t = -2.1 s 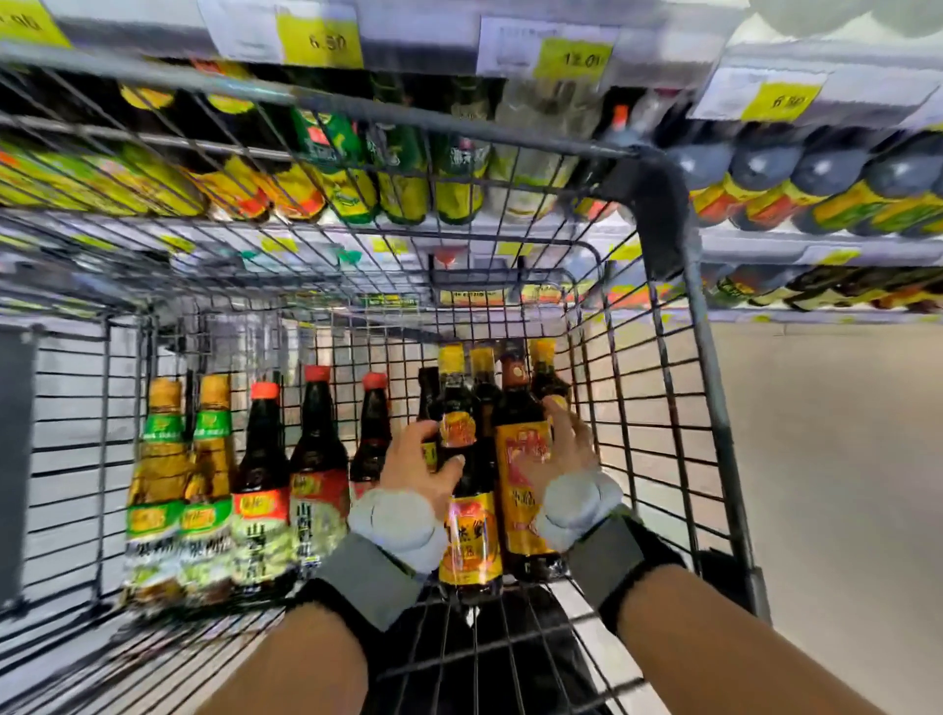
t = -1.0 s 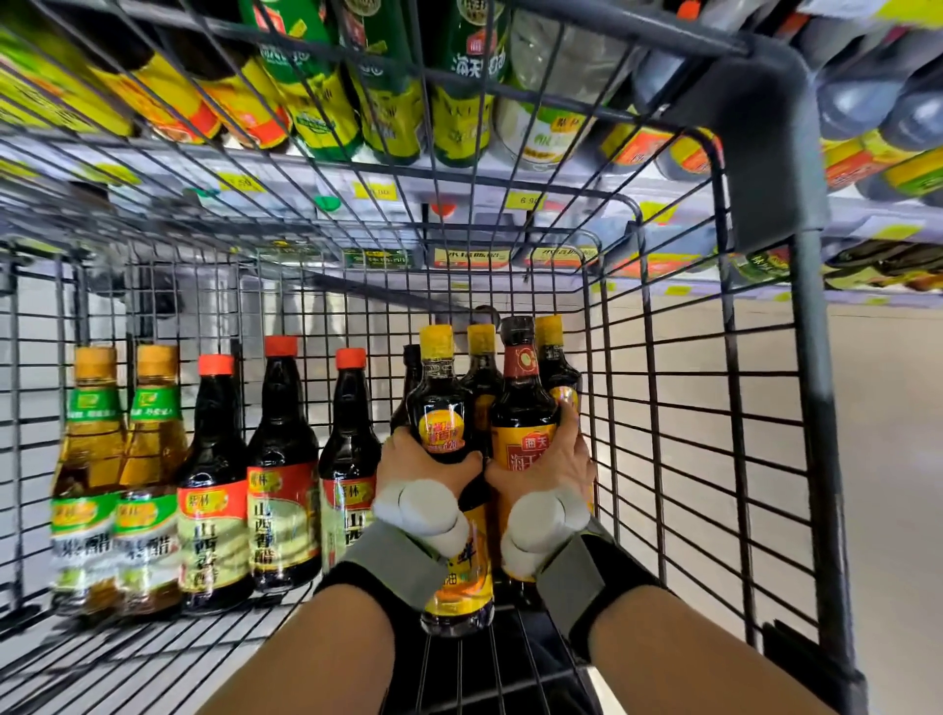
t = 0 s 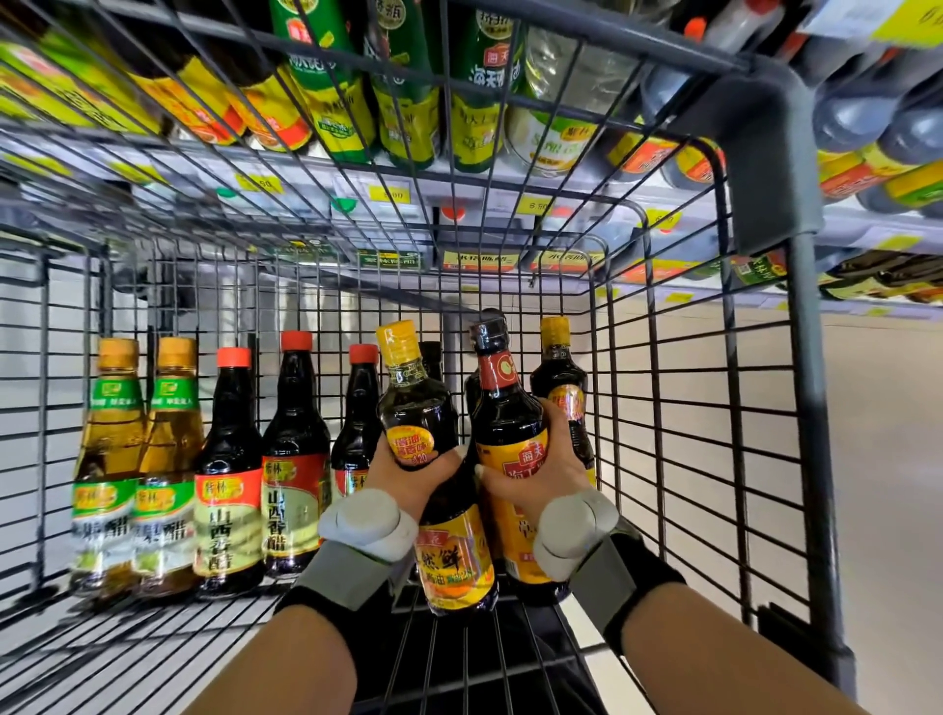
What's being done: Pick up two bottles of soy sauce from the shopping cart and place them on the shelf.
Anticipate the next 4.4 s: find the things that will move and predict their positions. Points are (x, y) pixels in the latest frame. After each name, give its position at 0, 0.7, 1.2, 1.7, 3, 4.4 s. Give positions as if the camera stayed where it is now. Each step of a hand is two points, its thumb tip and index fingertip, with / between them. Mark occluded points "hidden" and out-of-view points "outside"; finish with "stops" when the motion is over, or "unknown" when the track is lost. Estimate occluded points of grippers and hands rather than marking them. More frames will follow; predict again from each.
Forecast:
yellow-capped soy sauce bottle: (433, 472) (415, 492) outside hidden hidden hidden
orange-labelled soy sauce bottle with red neck band: (519, 463) (539, 479) outside hidden hidden hidden
left hand: (461, 451)/(431, 428) (456, 452)/(422, 417) (706, 635)/(590, 479) unknown
right hand: (478, 468)/(533, 392) (487, 472)/(556, 380) outside unknown

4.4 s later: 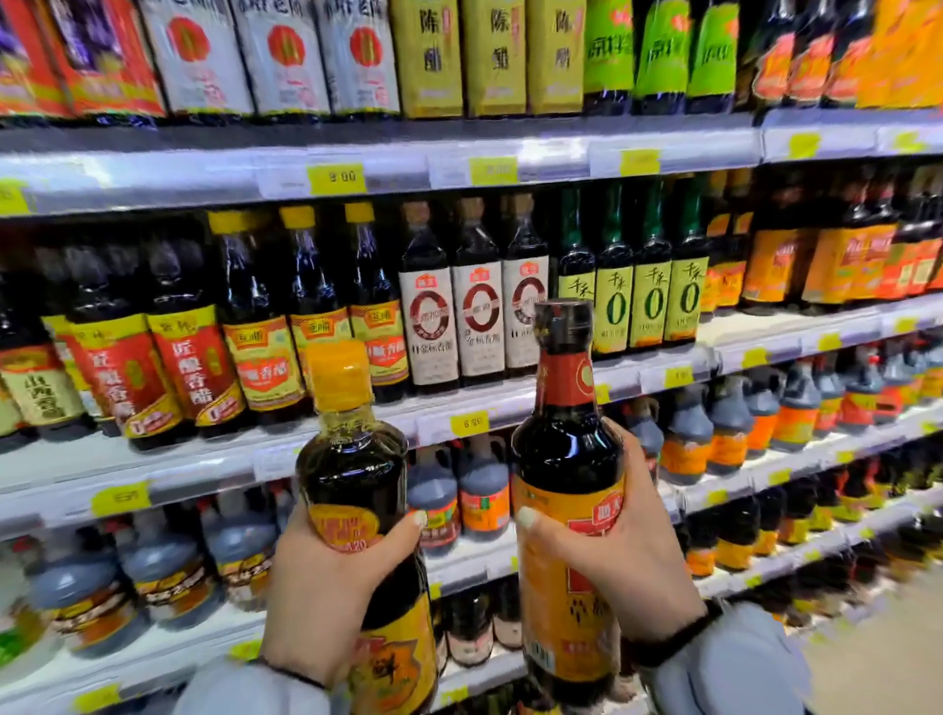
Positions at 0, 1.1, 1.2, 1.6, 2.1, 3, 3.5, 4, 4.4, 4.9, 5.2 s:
yellow-capped soy sauce bottle: (368, 553) (642, 409) (666, 399) (807, 355) (811, 317) (845, 273) (810, 253) (787, 242) (769, 249) (754, 253) (749, 254)
orange-labelled soy sauce bottle with red neck band: (569, 509) (800, 380) (819, 370) (934, 318) (913, 292) (887, 262) (854, 244) (825, 236) (820, 236) stops
left hand: (437, 527)/(389, 479) (697, 393)/(633, 372) (713, 382)/(660, 366) (864, 336)/(775, 332) (862, 302)/(790, 296) (868, 252)/(836, 251) (842, 224)/(792, 229) (808, 211)/(776, 214) (799, 223)/(750, 228) (777, 236)/(745, 234) (767, 235)/(741, 236)
right hand: (516, 540)/(562, 428) (782, 389)/(778, 333) (803, 382)/(795, 325) (922, 333)/(904, 283) (901, 301)/(889, 263) (882, 254)/(853, 236) (851, 223)/(821, 214) (809, 218)/(813, 197) (803, 229)/(816, 199) (792, 251)/(820, 216) (793, 253)/(819, 219)

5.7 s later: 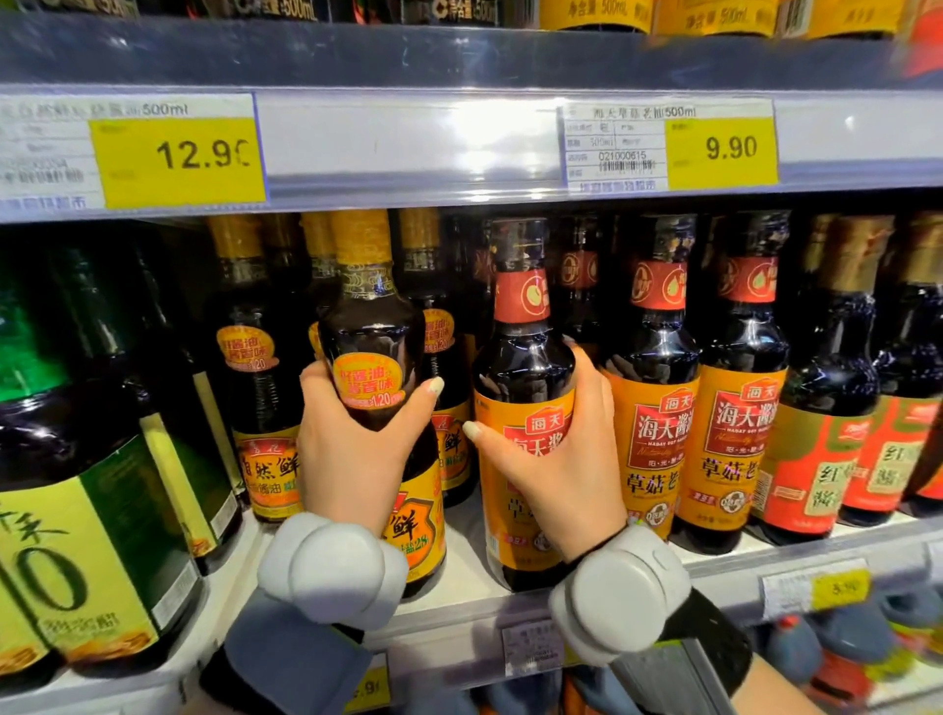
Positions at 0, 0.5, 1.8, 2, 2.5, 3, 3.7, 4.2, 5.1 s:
yellow-capped soy sauce bottle: (383, 416) (383, 416) (383, 416) (383, 416) (383, 416) (383, 416) (383, 416) (383, 416) (429, 420)
orange-labelled soy sauce bottle with red neck band: (526, 413) (529, 413) (537, 411) (543, 410) (546, 408) (552, 411) stops
left hand: (444, 376)/(360, 359) (464, 427)/(413, 351) (600, 486)/(495, 379) (613, 490)/(498, 380) (610, 500)/(503, 379) (594, 500)/(523, 392) (615, 500)/(515, 393) (394, 438)/(300, 358) (479, 502)/(404, 384)
right hand: (453, 436)/(543, 332) (488, 441)/(583, 332) (627, 392)/(681, 283) (626, 392)/(682, 284) (630, 392)/(682, 285) (621, 395)/(682, 287) (676, 385)/(711, 305) (556, 369)/(572, 288) (541, 388)/(569, 299)

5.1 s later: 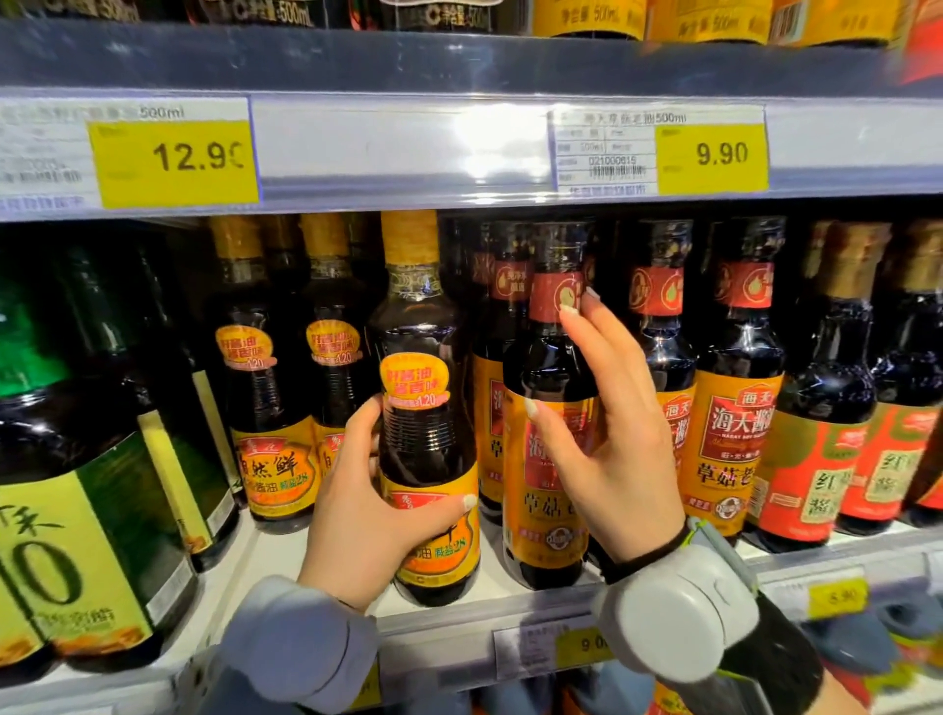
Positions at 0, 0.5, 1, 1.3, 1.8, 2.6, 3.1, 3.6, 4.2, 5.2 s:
yellow-capped soy sauce bottle: (424, 420) (447, 416) (450, 415) (453, 415) (455, 416) (447, 420) stops
left hand: (472, 503)/(400, 384) (523, 507)/(440, 386) (513, 510)/(434, 391) (508, 510)/(429, 398) (492, 516)/(422, 391) outside/(249, 665) outside unknown
right hand: (534, 390)/(563, 302) (534, 390)/(563, 304) (531, 392)/(558, 304) (536, 393)/(563, 306) (545, 437)/(567, 346) outside outside unknown

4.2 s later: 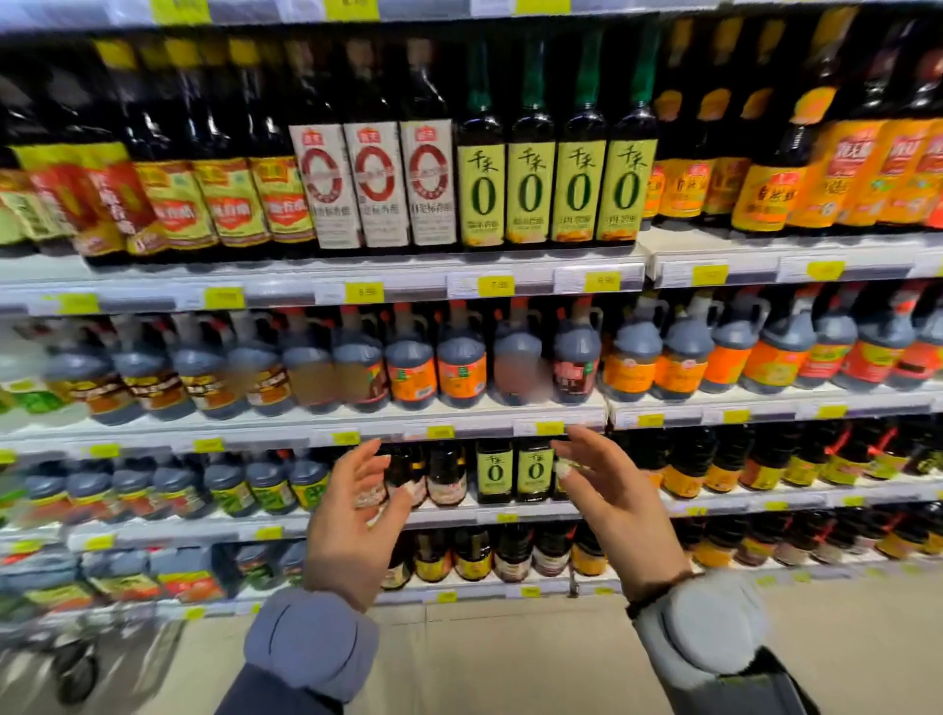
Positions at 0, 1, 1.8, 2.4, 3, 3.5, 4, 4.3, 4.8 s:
left hand: (408, 487)/(386, 437) outside outside outside outside outside outside outside outside
right hand: (556, 467)/(560, 427) (204, 703)/(175, 660) outside outside outside outside outside outside outside

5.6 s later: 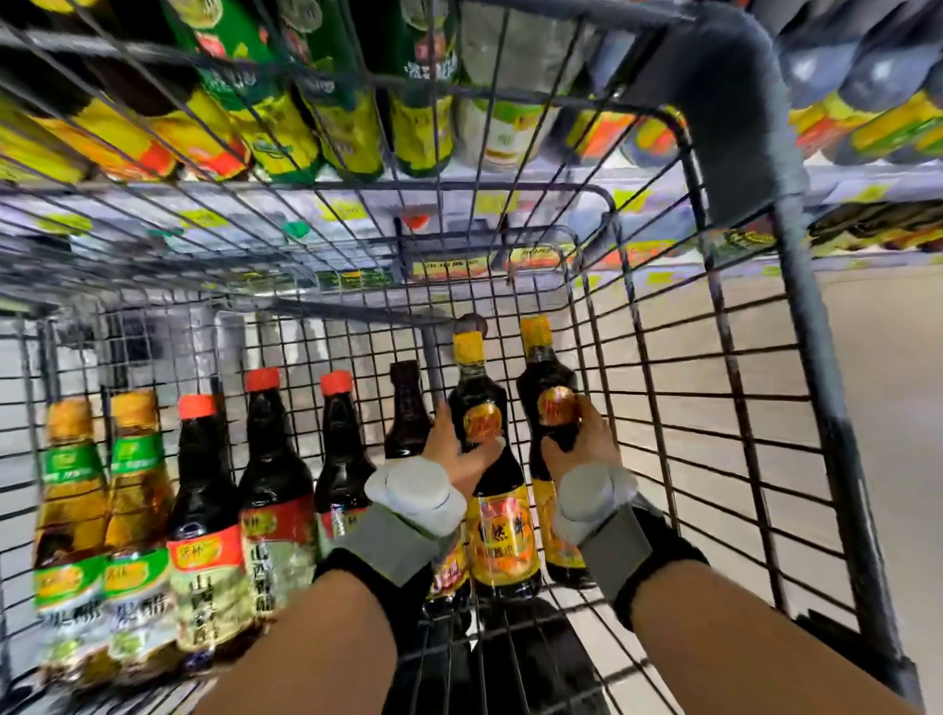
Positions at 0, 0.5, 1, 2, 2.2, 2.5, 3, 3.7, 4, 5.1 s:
yellow-capped soy sauce bottle: (489, 469) (491, 468) (492, 462) (494, 467) (482, 474) (479, 482) (457, 479) hidden hidden hidden
yellow-capped soy sauce bottle: (557, 450) (551, 454) (553, 448) (556, 452) (549, 457) (549, 463) (573, 467) hidden hidden hidden
left hand: (503, 442)/(462, 403) (494, 434)/(446, 412) (511, 423)/(438, 408) (517, 436)/(469, 413) (506, 450)/(459, 420) (510, 469)/(459, 420) (495, 450)/(434, 407) unknown
right hand: (544, 438)/(573, 396) (526, 447)/(572, 393) (517, 437)/(579, 394) (517, 439)/(562, 407) (509, 449)/(555, 409) (516, 463)/(557, 417) (518, 445)/(576, 384) unknown

